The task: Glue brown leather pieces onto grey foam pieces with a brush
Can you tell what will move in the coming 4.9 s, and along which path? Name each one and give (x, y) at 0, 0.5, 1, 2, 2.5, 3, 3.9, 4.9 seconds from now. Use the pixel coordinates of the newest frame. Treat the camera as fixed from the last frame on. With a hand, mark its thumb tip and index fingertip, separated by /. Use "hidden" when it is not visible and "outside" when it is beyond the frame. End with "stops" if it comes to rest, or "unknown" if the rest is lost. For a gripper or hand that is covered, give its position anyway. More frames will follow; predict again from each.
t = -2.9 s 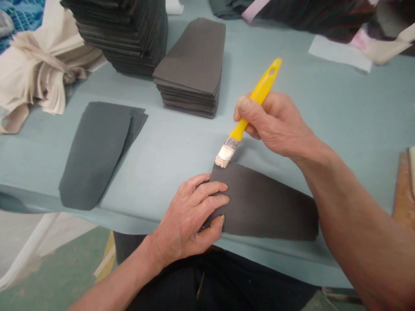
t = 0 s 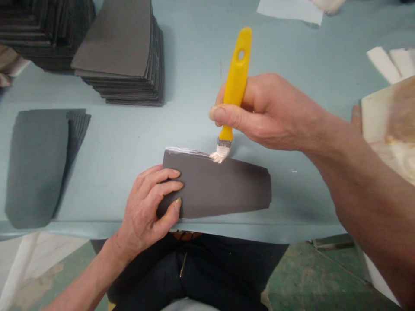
yellow-handled glue brush: (233, 97) (269, 108) (323, 117) (277, 138) (256, 146) (298, 154) (303, 166) (368, 182)
right hand: (204, 114)/(229, 130) (236, 124)/(253, 140) (288, 132)/(290, 144) (238, 153)/(238, 154) (223, 163)/(220, 155) (256, 166)/(252, 161) (268, 179)/(259, 172) (313, 186)/(294, 180)

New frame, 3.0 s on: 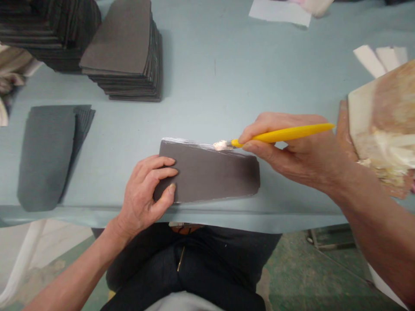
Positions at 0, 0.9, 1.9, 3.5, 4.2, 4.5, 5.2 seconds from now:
yellow-handled glue brush: (274, 136) (278, 147) (328, 155) (228, 132) (285, 136) (251, 172) (172, 258)
left hand: (170, 184)/(177, 174) (170, 184)/(177, 175) (170, 183)/(175, 173) (171, 185)/(177, 177) (172, 185)/(177, 177) (156, 178)/(164, 171) (160, 185)/(170, 183)
right hand: (238, 147)/(237, 146) (248, 158)/(243, 156) (284, 161)/(271, 159) (194, 143)/(194, 146) (235, 141)/(231, 145) unknown

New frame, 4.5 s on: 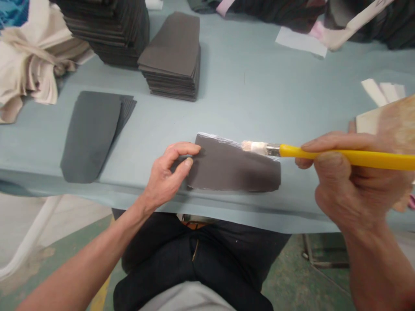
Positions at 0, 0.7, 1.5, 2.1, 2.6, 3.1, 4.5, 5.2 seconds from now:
yellow-handled glue brush: (296, 157) (229, 217) (229, 210) (236, 208) (223, 256) (211, 248) (246, 252) (254, 252)
left hand: (192, 163)/(199, 158) (194, 170)/(200, 170) (194, 169)/(200, 169) (192, 169)/(199, 169) (192, 168)/(198, 168) (191, 168)/(198, 167) stops

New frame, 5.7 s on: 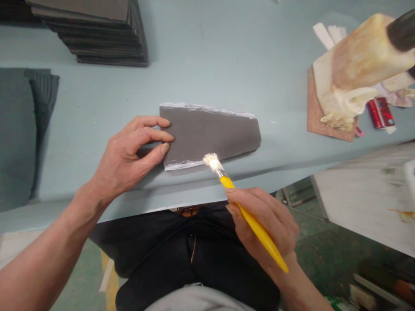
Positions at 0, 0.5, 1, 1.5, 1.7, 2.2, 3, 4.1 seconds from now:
yellow-handled glue brush: (244, 211) (247, 218) (266, 211) (285, 204) (303, 187) (309, 183) (299, 192) (264, 209)
right hand: (232, 199)/(225, 196) (239, 205)/(231, 200) (258, 196)/(250, 192) (272, 190)/(267, 186) (284, 180)/(282, 177) (286, 176)/(288, 171) (285, 180)/(281, 177) (247, 197)/(241, 194)

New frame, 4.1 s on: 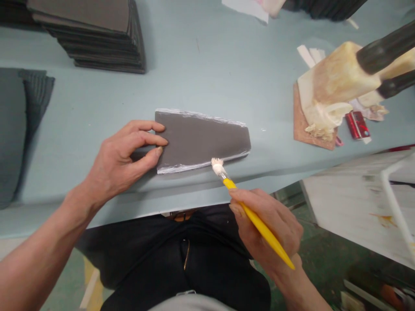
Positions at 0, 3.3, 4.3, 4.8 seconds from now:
yellow-handled glue brush: (251, 212) (316, 270) (271, 236) (317, 229)
brown leather piece with grey backing: hidden (81, 215) (201, 271) (235, 218)
right hand: (236, 200)/(230, 198) (218, 278)/(245, 279) (223, 256)/(229, 271) (269, 220)/(277, 229)

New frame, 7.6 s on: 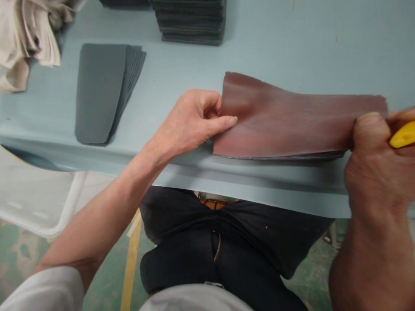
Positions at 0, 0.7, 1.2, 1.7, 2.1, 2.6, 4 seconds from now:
yellow-handled glue brush: (405, 134) (410, 131) outside outside outside outside outside
brown leather piece with grey backing: (292, 123) (290, 121) (286, 121) (283, 121) (279, 120) (280, 119) (282, 121)
left hand: (237, 124)/(216, 125) (236, 127)/(219, 127) (245, 124)/(220, 124) (244, 124)/(217, 123) (233, 125)/(219, 122) (238, 122)/(223, 120) unknown
right hand: (352, 118)/(381, 120) (357, 125)/(375, 125) (354, 123)/(386, 124) (349, 125)/(388, 124) (362, 121)/(387, 122) (360, 123)/(385, 126) (353, 127)/(381, 124)

